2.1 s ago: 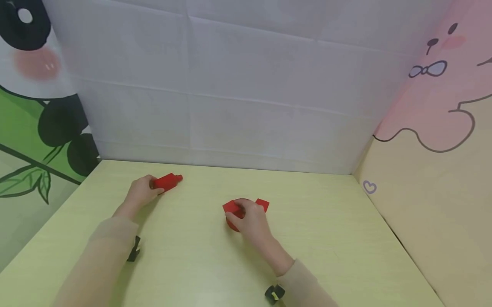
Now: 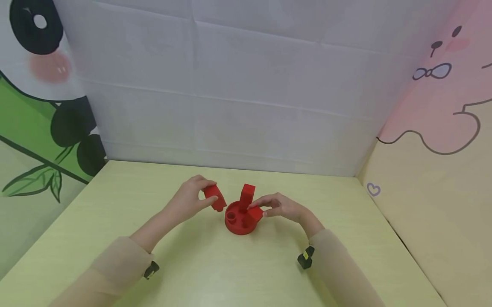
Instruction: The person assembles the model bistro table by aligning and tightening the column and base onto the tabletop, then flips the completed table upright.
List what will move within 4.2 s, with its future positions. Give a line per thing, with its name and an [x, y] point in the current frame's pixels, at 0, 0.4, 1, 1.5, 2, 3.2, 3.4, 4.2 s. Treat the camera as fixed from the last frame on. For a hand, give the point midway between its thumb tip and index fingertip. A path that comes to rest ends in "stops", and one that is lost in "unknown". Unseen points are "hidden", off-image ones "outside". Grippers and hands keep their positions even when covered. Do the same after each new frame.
red square table leg with threaded tip: [214, 197] [226, 202] [232, 205] [234, 208] stops
left hand: [210, 191] [221, 195] [229, 200] [231, 203] [231, 208] [234, 203] stops

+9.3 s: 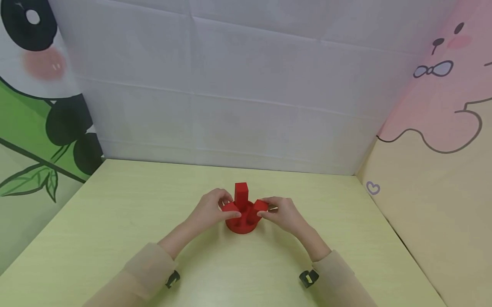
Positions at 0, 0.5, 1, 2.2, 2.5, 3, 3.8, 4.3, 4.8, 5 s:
left hand: [229, 208] [228, 205] [229, 203] [230, 201] [231, 200] [231, 197] [236, 201] [234, 207] [233, 206] [233, 201]

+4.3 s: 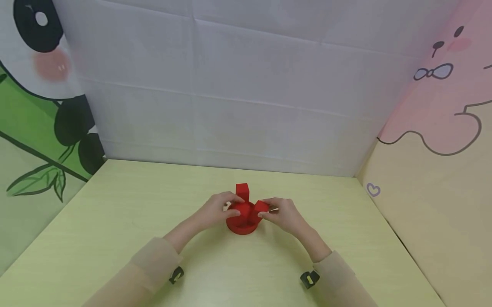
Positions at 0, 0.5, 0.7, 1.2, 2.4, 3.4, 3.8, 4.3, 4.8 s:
red square table leg with threaded tip: [240, 211] [240, 215] [240, 215] [238, 213] [231, 210] [231, 209] [231, 204] [231, 187] [233, 187]
red round tabletop with two attached legs: [243, 219] [243, 219] [243, 219] [243, 219] [240, 215] [240, 213] [240, 213] [241, 201] [243, 203]
left hand: [235, 207] [233, 206] [233, 202] [237, 211] [225, 204] [226, 209] [227, 202] [227, 185] [228, 183]

